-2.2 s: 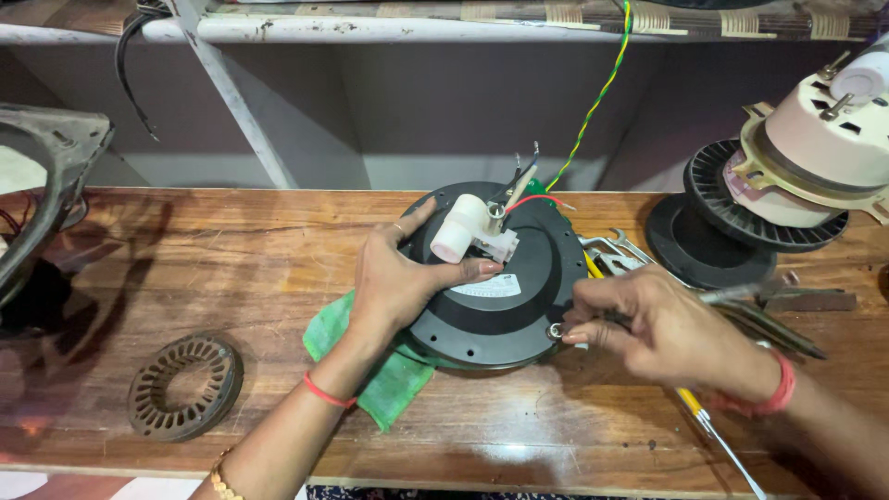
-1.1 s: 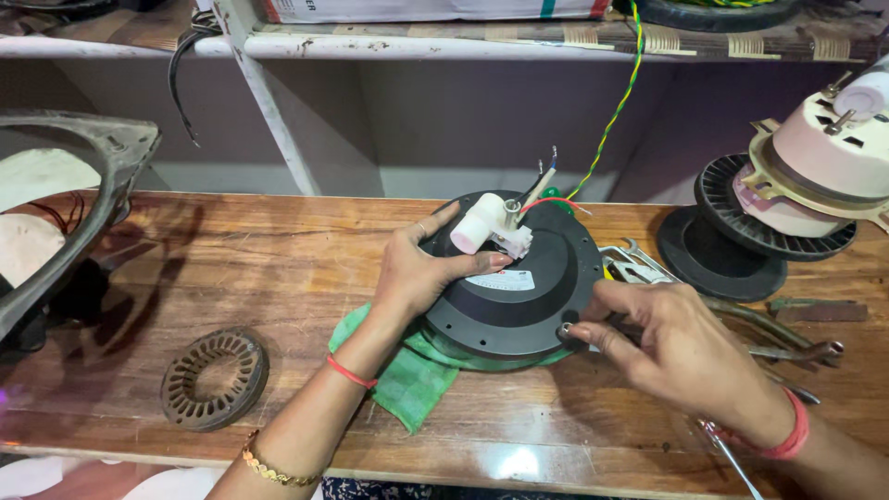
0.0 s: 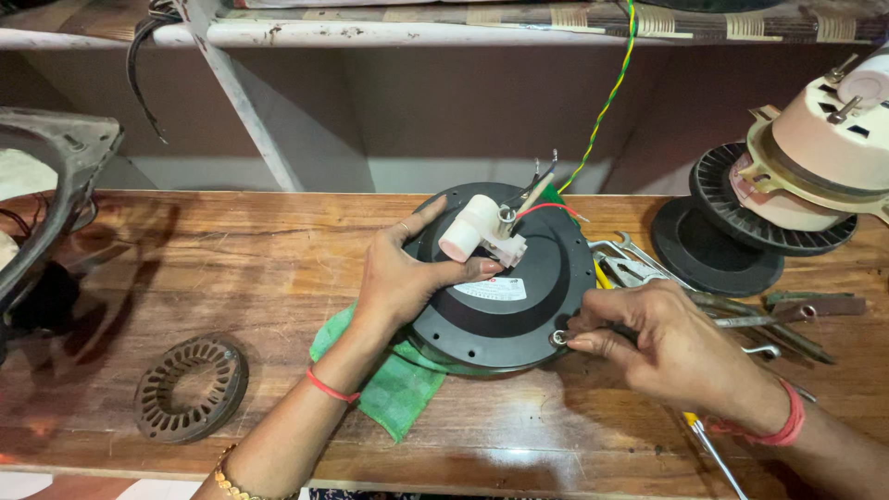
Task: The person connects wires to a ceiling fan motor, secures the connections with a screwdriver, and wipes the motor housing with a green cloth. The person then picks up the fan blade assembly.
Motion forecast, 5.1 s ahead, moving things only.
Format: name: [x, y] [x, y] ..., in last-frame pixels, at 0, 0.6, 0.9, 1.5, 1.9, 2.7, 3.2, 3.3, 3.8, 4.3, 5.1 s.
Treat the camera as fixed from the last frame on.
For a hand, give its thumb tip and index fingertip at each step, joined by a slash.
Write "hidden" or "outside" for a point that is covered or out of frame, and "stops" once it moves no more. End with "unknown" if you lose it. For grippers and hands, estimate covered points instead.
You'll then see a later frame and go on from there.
black ceiling fan motor: [497, 278] [491, 280] [497, 275] [497, 274] [502, 275] [494, 275] [502, 275] [502, 277] [499, 269] [496, 277] [459, 261]
metal ring wrench: [690, 325] [642, 266] [721, 322] [721, 368] [717, 372] [685, 264] [710, 285] [704, 292] [697, 282] [692, 298] [685, 312]
left hand: [481, 271]/[443, 201] [472, 267]/[458, 201] [475, 261]/[448, 202] [484, 261]/[438, 202] [484, 268]/[439, 202] [477, 259]/[458, 203] [481, 268]/[416, 219] [478, 274]/[406, 228] [532, 408]/[466, 357] [420, 210]/[417, 225] [364, 234]/[370, 247]
right hand: [576, 345]/[576, 332] [579, 347]/[566, 341] [598, 327]/[593, 317] [574, 335]/[589, 324] [565, 349]/[574, 341] [576, 297]/[566, 293] [619, 225]/[630, 224] [610, 233]/[619, 229] [614, 224]/[626, 222] [605, 238]/[616, 236] [571, 250]/[572, 245]

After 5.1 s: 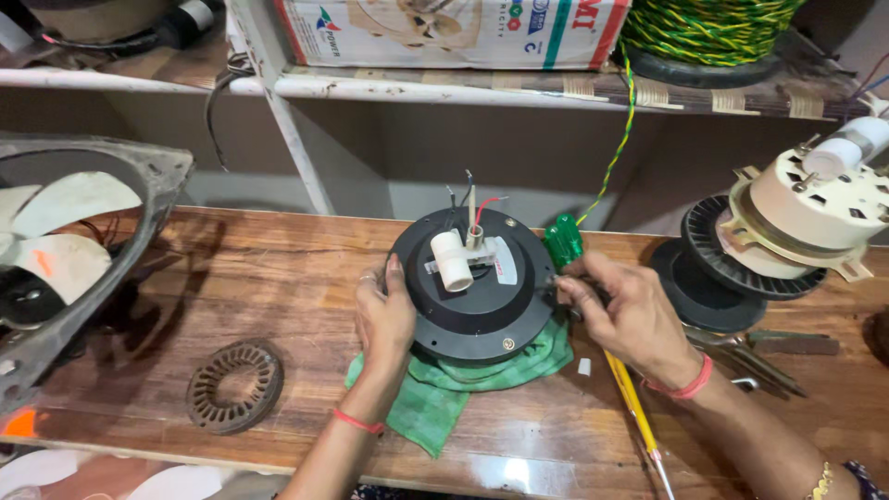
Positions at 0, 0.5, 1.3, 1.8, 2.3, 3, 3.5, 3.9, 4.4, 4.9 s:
metal ring wrench: [653, 336] [634, 331] [623, 324] [595, 283] [631, 346] [626, 348] [577, 272] [649, 301] [629, 366] [633, 372]
left hand: [394, 258]/[396, 269] [406, 264]/[420, 270] [407, 262]/[416, 262] [406, 262]/[416, 261] [409, 261]/[415, 261] stops
right hand: [564, 282]/[565, 277] [538, 337]/[548, 327] [526, 344]/[532, 335] [529, 347]/[530, 335] [537, 336]/[545, 332] [520, 347]/[540, 349] [524, 348]/[534, 336] [555, 311]/[558, 305] [534, 335]/[543, 336] [530, 340]/[539, 337]

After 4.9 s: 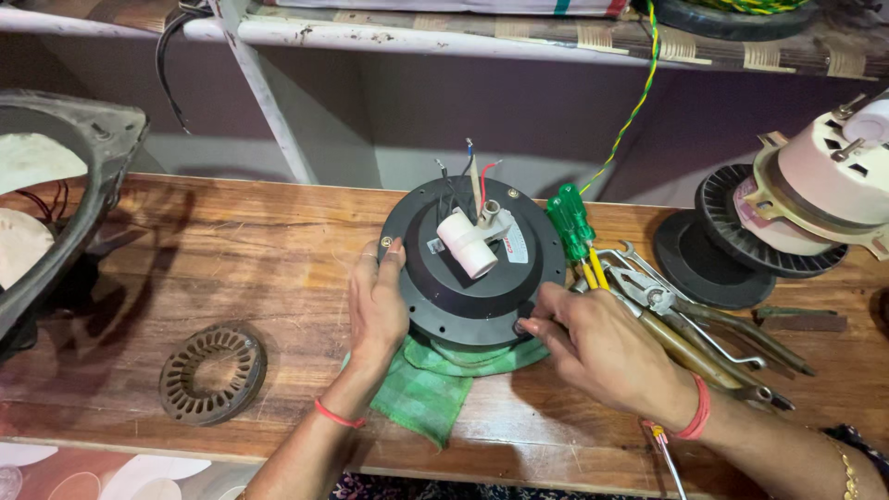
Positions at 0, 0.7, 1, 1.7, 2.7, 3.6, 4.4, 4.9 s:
metal ring wrench: [646, 361] [611, 268] [663, 272] [672, 298] [671, 322] [677, 322] hidden hidden
left hand: [391, 248]/[395, 241] [391, 247]/[399, 247] [393, 245]/[403, 249] [390, 277]/[369, 249] [413, 248]/[409, 237] [405, 244]/[409, 238] [407, 246]/[394, 242] [487, 302]/[384, 235]
right hand: [533, 327]/[542, 323] [563, 340]/[543, 332] [575, 269]/[571, 264] [581, 251]/[609, 250] [589, 274]/[609, 249] [589, 289]/[617, 259] [575, 267]/[541, 216] [588, 298]/[548, 264]

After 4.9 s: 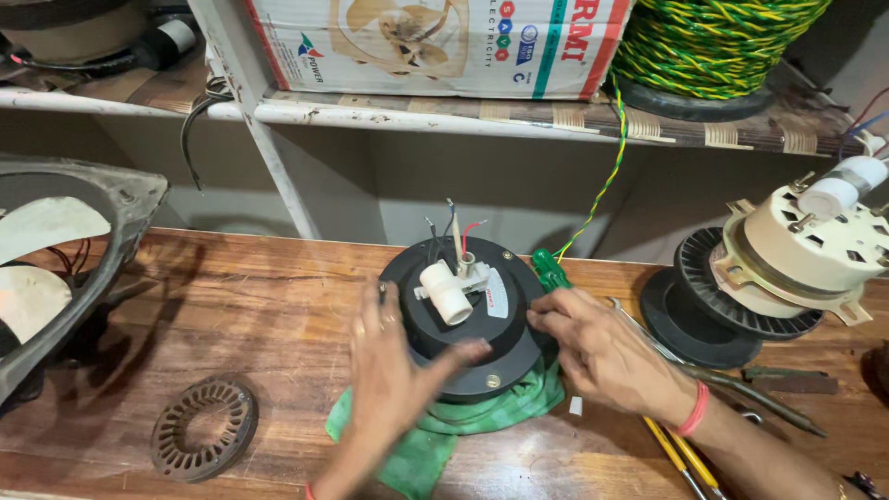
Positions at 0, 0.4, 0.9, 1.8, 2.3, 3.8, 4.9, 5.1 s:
left hand: [478, 352]/[383, 285] [426, 331]/[434, 254] [416, 275]/[436, 220] [414, 239]/[441, 230] [415, 239]/[440, 231] [472, 263]/[463, 256] stops
right hand: [573, 351]/[535, 318] [555, 349]/[524, 322] [534, 330]/[532, 283] [533, 312]/[541, 251] [505, 303]/[499, 209] [548, 297]/[545, 250] [595, 280]/[567, 254] [581, 268]/[560, 229]

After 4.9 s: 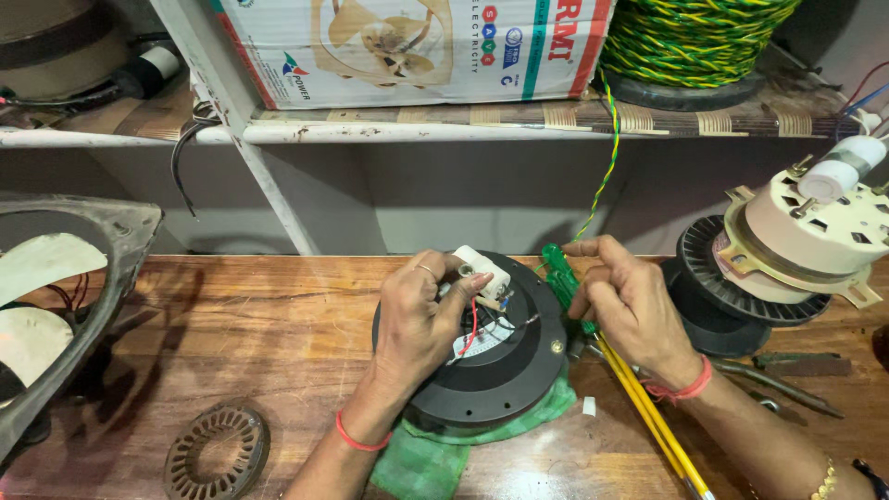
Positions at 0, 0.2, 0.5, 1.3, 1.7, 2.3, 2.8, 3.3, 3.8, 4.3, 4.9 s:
black ceiling fan motor: [472, 342] [468, 334] [465, 348] [484, 340] [476, 343] [486, 339] [489, 342] [491, 349] [480, 357] stops
left hand: [482, 276]/[460, 274] [480, 277]/[459, 272] [479, 278]/[458, 276] [484, 279]/[469, 276] [481, 279]/[467, 275] [488, 279]/[470, 277] [487, 284]/[474, 279] [484, 296]/[483, 289] [406, 262]/[405, 271] [425, 275]/[429, 279] [430, 279]/[429, 286]
right hand: [600, 283]/[570, 257] [585, 272]/[560, 232] [597, 268]/[562, 256] [596, 250]/[555, 251] [611, 239]/[572, 268] [611, 250]/[562, 251] [615, 241]/[570, 264] [548, 299]/[552, 279] [511, 305]/[513, 260] [449, 310]/[503, 294] [449, 353]/[464, 290]

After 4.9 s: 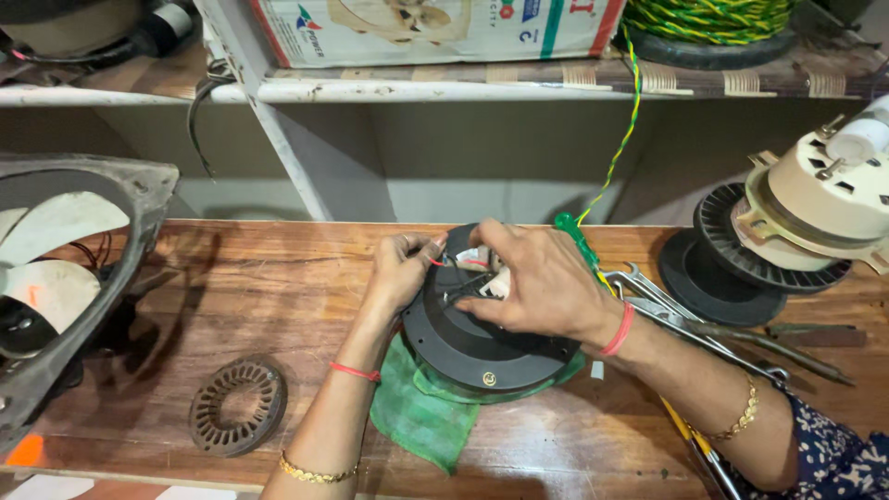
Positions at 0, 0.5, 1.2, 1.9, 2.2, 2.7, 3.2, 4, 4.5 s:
black ceiling fan motor: [493, 311] [546, 260] [612, 236] [623, 241] [627, 233] [611, 240] [515, 326] [514, 318] [512, 301]
green cloth: [433, 414] [433, 414] [466, 346] [440, 292] [436, 296] [494, 332] [454, 389] [487, 399] [404, 365]
left hand: [441, 240]/[440, 249] [432, 230]/[441, 240] [471, 267]/[470, 262] [457, 298]/[447, 298] [359, 232]/[377, 223] [641, 445]/[621, 400] [383, 364]/[403, 319] [416, 310]/[400, 263] [317, 288]/[318, 288]
right hand: [462, 307]/[477, 245] [545, 221]/[549, 173] [604, 191]/[617, 137] [611, 195]/[625, 144] [623, 184]/[637, 138] [608, 191]/[626, 142] [502, 309]/[500, 264] [511, 297]/[507, 252] [519, 281]/[522, 233]

